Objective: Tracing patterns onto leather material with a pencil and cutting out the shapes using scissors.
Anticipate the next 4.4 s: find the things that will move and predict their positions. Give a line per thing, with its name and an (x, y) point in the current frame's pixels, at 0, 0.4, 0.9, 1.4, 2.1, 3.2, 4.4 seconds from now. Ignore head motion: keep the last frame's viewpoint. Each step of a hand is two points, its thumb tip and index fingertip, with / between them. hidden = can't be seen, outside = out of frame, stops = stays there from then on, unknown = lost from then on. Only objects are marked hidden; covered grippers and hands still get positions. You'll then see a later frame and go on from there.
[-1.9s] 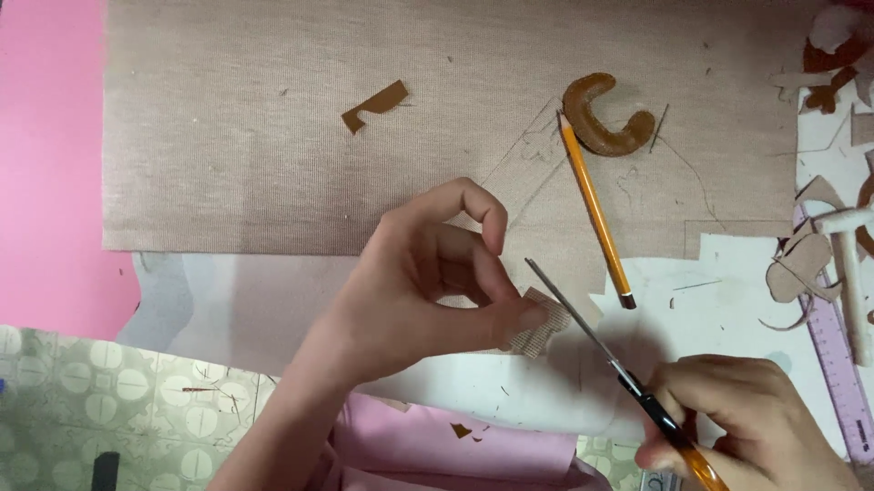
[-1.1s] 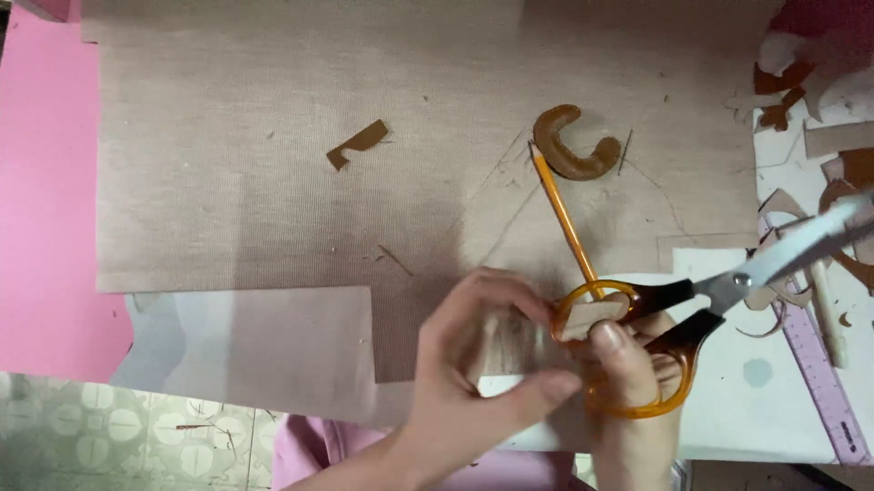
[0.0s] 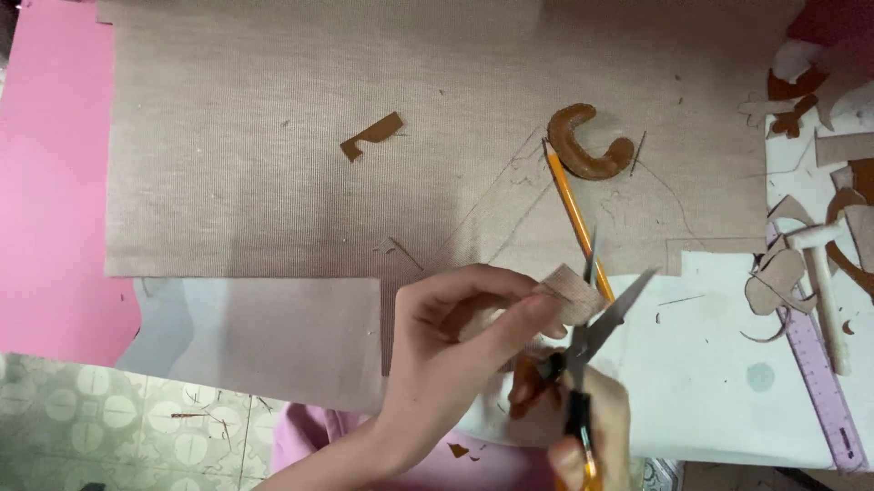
orange-handled scissors: (576, 363) (581, 369) (581, 370) (579, 376) (578, 374) (580, 391) (563, 383)
small brown leather cutout with fabric backing: (569, 296) (576, 313) (564, 315) (544, 328) (552, 316) (536, 340) (554, 342)
left hand: (553, 302)/(549, 317) (567, 325)/(544, 337) (560, 330)/(536, 331) (538, 342)/(516, 342) (548, 342)/(530, 380) (527, 350)/(468, 382) (543, 334)/(505, 388)
right hand: (573, 445)/(524, 404) (570, 458)/(518, 417) (576, 463)/(523, 381) (611, 480)/(586, 444) (594, 469)/(564, 428) (625, 483)/(608, 469) (569, 466)/(544, 452)

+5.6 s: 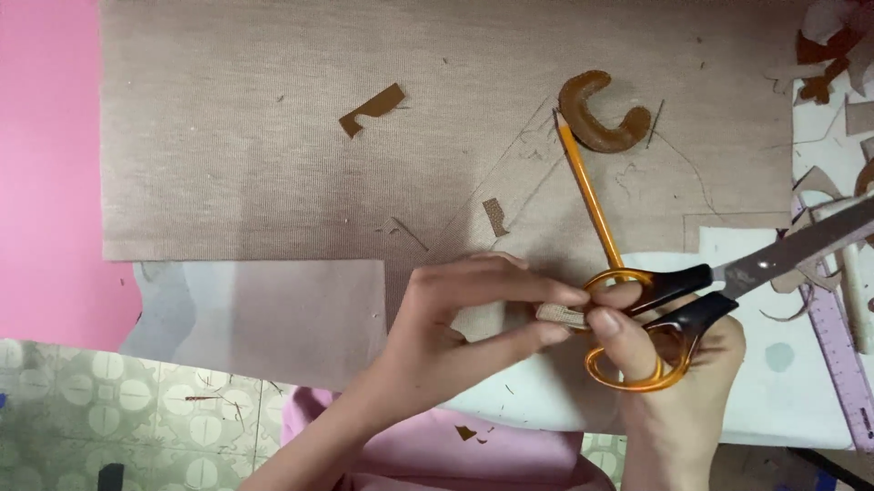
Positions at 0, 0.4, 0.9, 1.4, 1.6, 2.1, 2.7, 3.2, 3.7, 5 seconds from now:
orange-handled scissors: (724, 280) (732, 302) (719, 275) (685, 259) (723, 253) (748, 234) stops
small brown leather cutout with fabric backing: (560, 316) (547, 331) (568, 319) (536, 320) (503, 321) (431, 274) (501, 218) (507, 178) (531, 233) (538, 226)
orange pencil: (591, 205) (591, 205) (591, 205) (591, 205) (591, 205) (591, 205) (591, 205) (595, 167) (633, 162) (633, 162)
C-shaped stitched brown leather piece: (586, 130) (586, 130) (586, 130) (586, 130) (586, 130) (586, 130) (586, 130) (608, 124) (659, 110) (659, 110)
left hand: (571, 338)/(576, 302) (554, 328)/(567, 329) (562, 340)/(568, 297) (536, 348)/(522, 312) (494, 347)/(493, 301) (426, 291)/(437, 257) (487, 230)/(511, 206) (497, 195)/(518, 161) (504, 242)/(539, 219) (461, 208)/(532, 189)
right hand: (597, 312)/(611, 296) (582, 338)/(605, 317) (598, 321)/(607, 312) (662, 320)/(657, 298) (734, 317)/(766, 273) (505, 281)/(468, 246) (691, 158)/(656, 144) (579, 208)/(550, 203) (542, 240)/(556, 214) (554, 225)/(551, 210)

